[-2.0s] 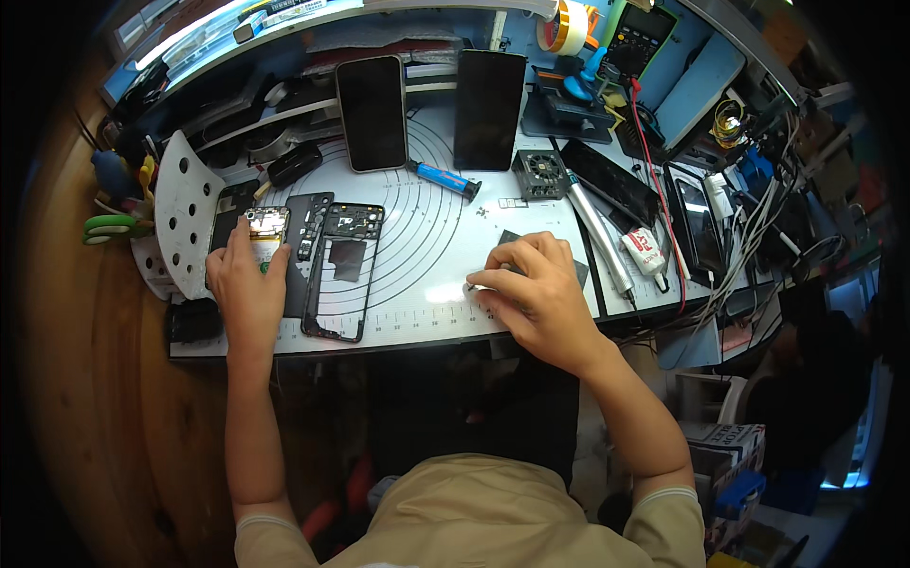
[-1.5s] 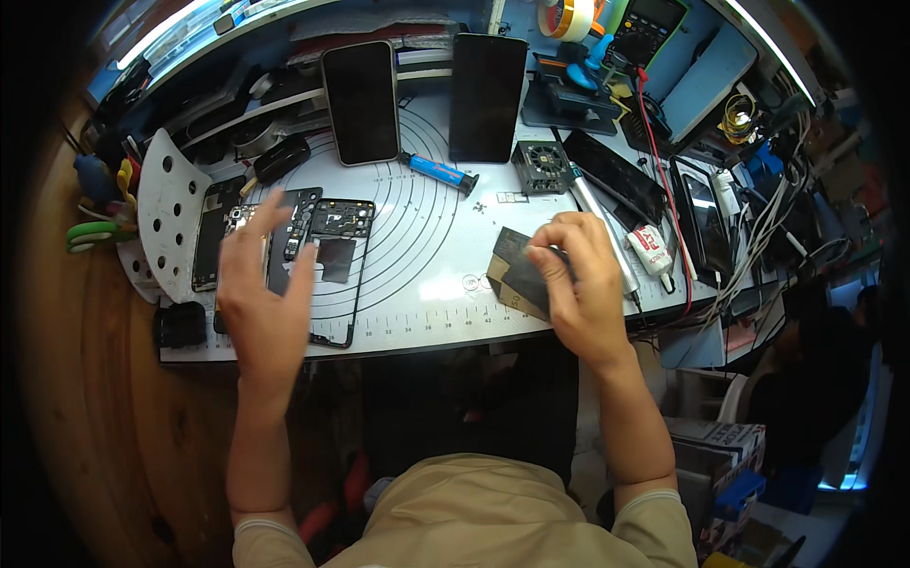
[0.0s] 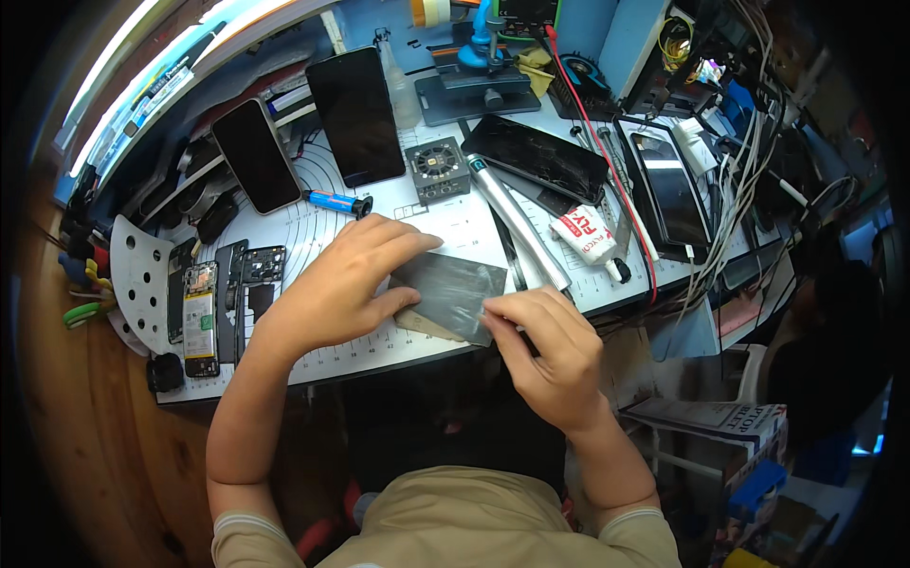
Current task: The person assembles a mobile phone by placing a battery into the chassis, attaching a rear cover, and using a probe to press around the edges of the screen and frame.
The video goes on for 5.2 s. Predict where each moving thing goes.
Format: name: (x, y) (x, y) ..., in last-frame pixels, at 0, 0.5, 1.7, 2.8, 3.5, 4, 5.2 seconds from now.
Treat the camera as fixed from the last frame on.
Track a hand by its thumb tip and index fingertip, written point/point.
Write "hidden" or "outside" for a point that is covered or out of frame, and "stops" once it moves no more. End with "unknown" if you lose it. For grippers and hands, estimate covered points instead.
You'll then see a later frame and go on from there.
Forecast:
curved metal tweezers: (623, 227) hidden hidden hidden (643, 222) (558, 311) (504, 313)
tiny dark phone part: hidden (464, 304) hidden hidden hidden (434, 304) (435, 305)
left hand: (407, 296)/(434, 246) (411, 309)/(440, 267) (462, 309)/(502, 270) (408, 272)/(418, 268) (403, 286)/(424, 269) (421, 306)/(440, 264) (426, 308)/(436, 268)
right hand: (499, 322)/(500, 308) (488, 319)/(478, 301) (558, 311)/(552, 294) (626, 214)/(628, 205) (655, 237)/(653, 224) (519, 323)/(527, 303) (475, 323)/(486, 304)

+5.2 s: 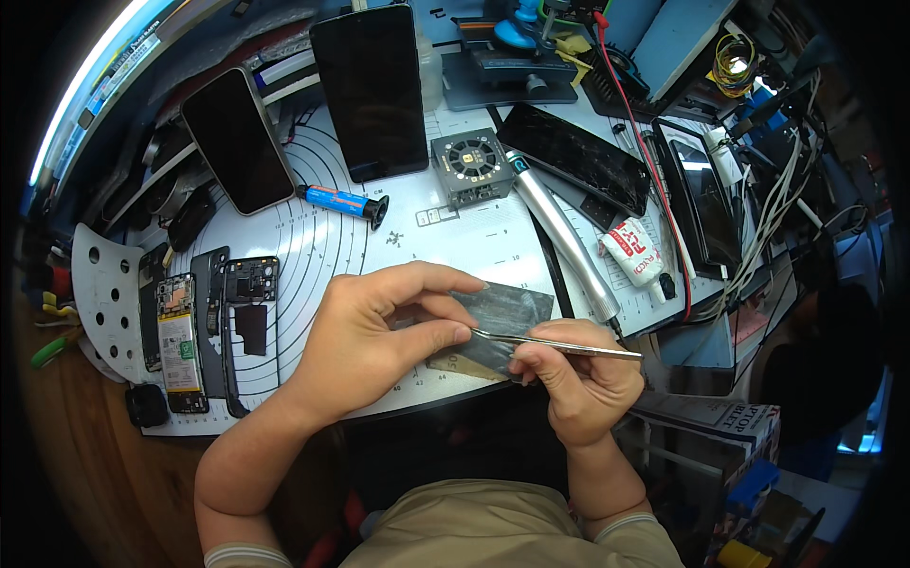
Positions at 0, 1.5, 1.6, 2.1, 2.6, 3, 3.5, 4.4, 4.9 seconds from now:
curved metal tweezers: (557, 345) (557, 367) (552, 362) (555, 375) (550, 375) (540, 368) (582, 325) (575, 314) (569, 318)
tiny dark phone part: (473, 331) hidden hidden hidden hidden hidden (482, 335) (494, 341) (494, 355)
left hand: (462, 335)/(472, 286) (470, 408)/(482, 347) (466, 403)/(471, 337) (458, 403)/(485, 348) (460, 409)/(487, 347) (454, 396)/(484, 345) (461, 353)/(457, 272) (478, 354)/(439, 257) (470, 355)/(430, 256)
right hand: (519, 352)/(534, 332) (514, 348)/(531, 343) (512, 347)/(529, 341) (510, 355)/(526, 348) (512, 356)/(527, 350) (507, 355)/(522, 352) (558, 317)/(555, 330) (566, 295)/(554, 326) (557, 300)/(551, 332)

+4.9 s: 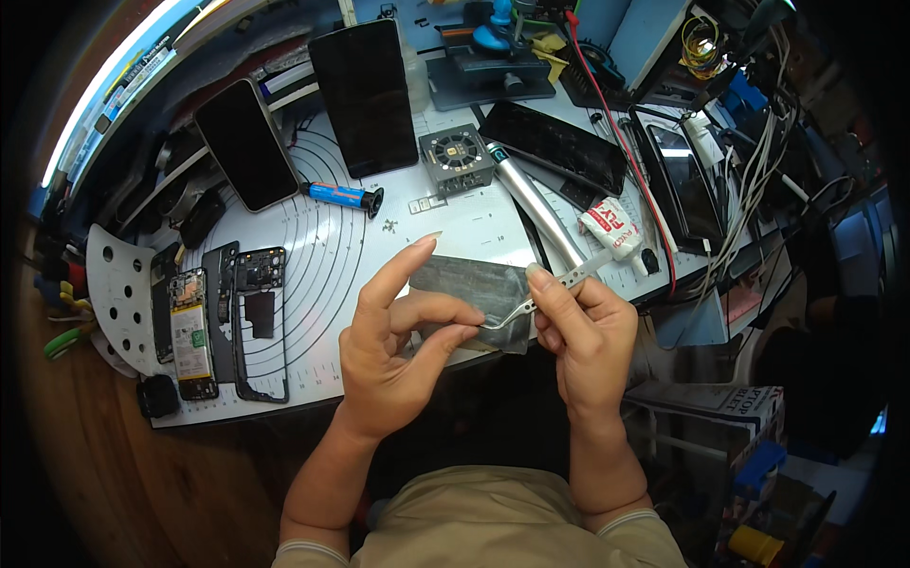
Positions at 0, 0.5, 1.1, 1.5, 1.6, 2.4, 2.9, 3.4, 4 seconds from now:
curved metal tweezers: (552, 290) (560, 299) (524, 341) (532, 353) (530, 353) (517, 349) (560, 301) (611, 308) (565, 343)
tiny dark phone part: (482, 325) (479, 317) hidden hidden hidden hidden (491, 334) (486, 331) (484, 352)
left hand: (461, 328)/(419, 234) (462, 341)/(426, 262) (468, 381)/(472, 340) (464, 385)/(477, 344) (465, 386)/(474, 344) (456, 388)/(466, 337) (480, 348)/(461, 278) (463, 335)/(417, 262) (463, 358)/(410, 292)
right hand: (539, 272)/(536, 304) (530, 292)/(532, 307) (489, 337)/(508, 324) (497, 345)/(514, 333) unknown

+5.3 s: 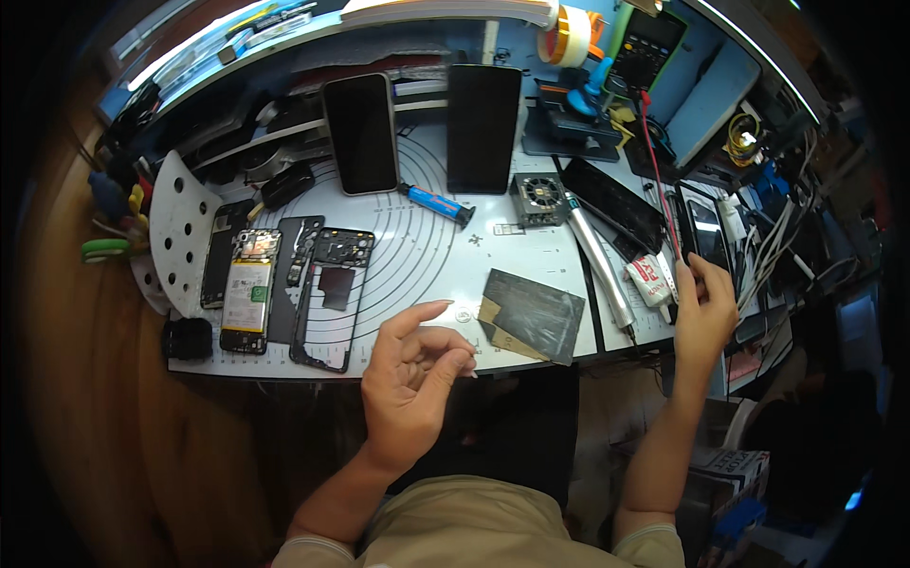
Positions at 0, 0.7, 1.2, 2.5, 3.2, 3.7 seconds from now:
tiny dark phone part: hidden (493, 366) (499, 367) (489, 359) (463, 318) hidden
left hand: (464, 354)/(440, 303) (475, 364)/(455, 321) (480, 368)/(459, 308) (473, 362)/(451, 325) (424, 320)/(429, 291) (323, 301)/(321, 288)
right hand: (680, 272)/(687, 262) (506, 375)/(498, 365) (513, 365)/(502, 366) (504, 365)/(490, 360) (473, 328)/(471, 322) (458, 313)/(459, 310)

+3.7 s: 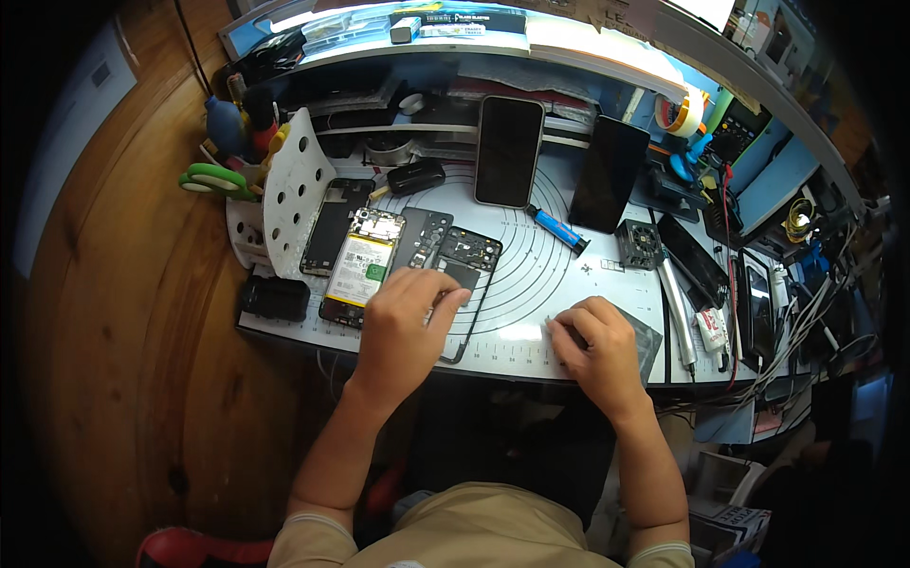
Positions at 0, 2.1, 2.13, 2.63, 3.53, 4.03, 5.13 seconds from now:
opened phone with exposed battery: (361, 267) (491, 332) (491, 333) (482, 348) (583, 380) (614, 390) (575, 376)
white-handled craft knife: hidden (723, 303) (722, 303) (729, 328) (739, 396) (722, 436) (721, 426)
left hand: (446, 292)/(449, 280) (475, 354)/(492, 282) (476, 355)/(492, 282) (469, 362)/(487, 300) (573, 424)/(584, 358) (594, 429)/(619, 371) (584, 413)/(580, 347)
right hand: (559, 328)/(563, 325) (723, 324)/(727, 320) (723, 325)/(727, 320) (729, 360)/(733, 355) (722, 390)/(726, 382) (711, 409)/(720, 400) (702, 404)/(705, 400)

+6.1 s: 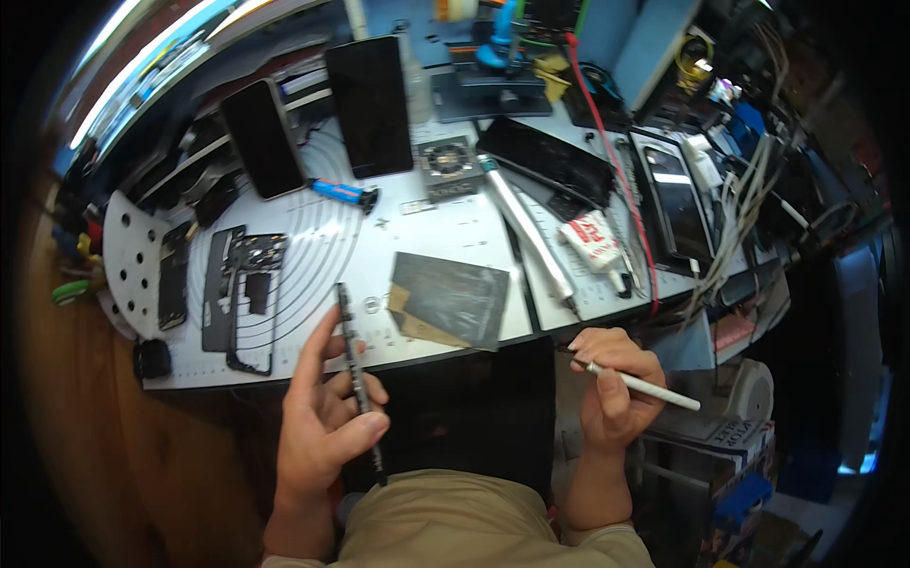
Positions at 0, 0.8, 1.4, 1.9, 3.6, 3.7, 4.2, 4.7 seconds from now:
white-handled craft knife: (637, 383) (451, 361) stops
right hand: (599, 372)/(601, 359) (396, 373)/(393, 357) (394, 373)/(387, 357) (390, 375)/(385, 357) stops

